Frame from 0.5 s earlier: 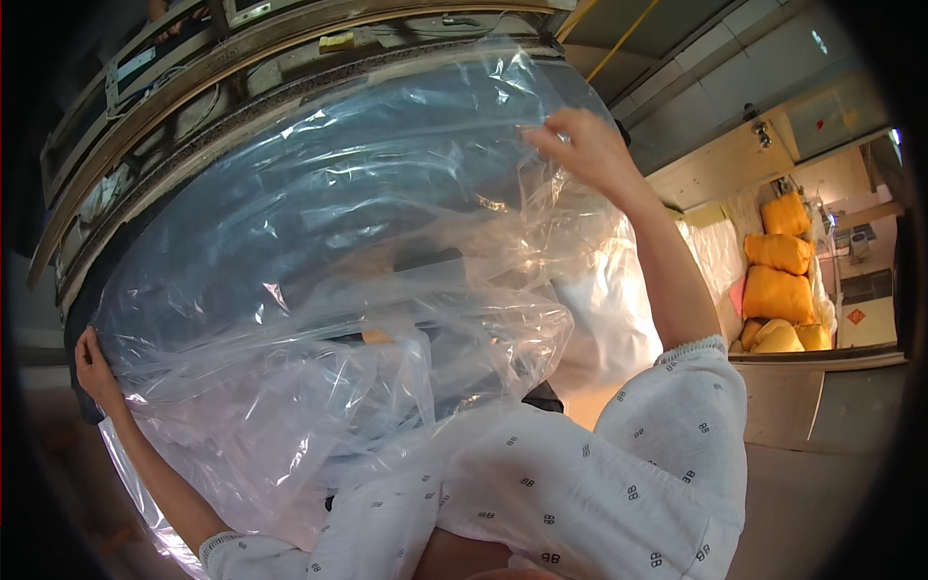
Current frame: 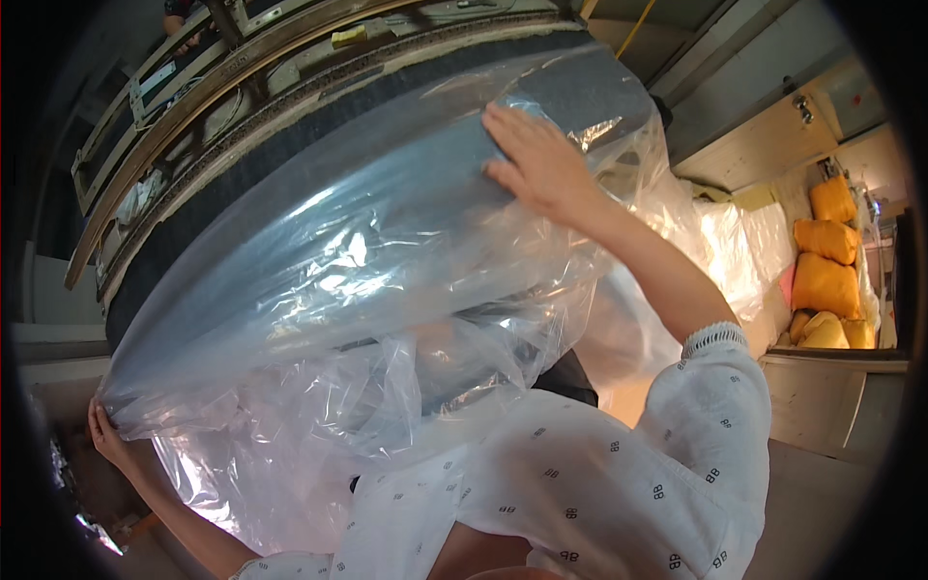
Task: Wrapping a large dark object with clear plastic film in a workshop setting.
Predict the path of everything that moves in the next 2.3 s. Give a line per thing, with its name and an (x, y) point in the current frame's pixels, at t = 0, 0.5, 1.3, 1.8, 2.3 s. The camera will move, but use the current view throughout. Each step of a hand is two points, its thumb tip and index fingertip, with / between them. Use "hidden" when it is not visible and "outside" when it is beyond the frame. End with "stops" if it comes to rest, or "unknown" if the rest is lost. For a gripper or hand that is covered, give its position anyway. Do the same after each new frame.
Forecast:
clear plastic film bag: (392, 283) (381, 282) (338, 275) (359, 243) (354, 229)
left hand: (100, 409)/(100, 395) (105, 430)/(102, 419) (75, 372)/(77, 363) (111, 275)/(111, 272) (107, 286)/(110, 290)
right hand: (494, 165)/(496, 120) (476, 103)/(484, 68) outside (532, 16)/(536, 18) (542, 8)/(558, 16)

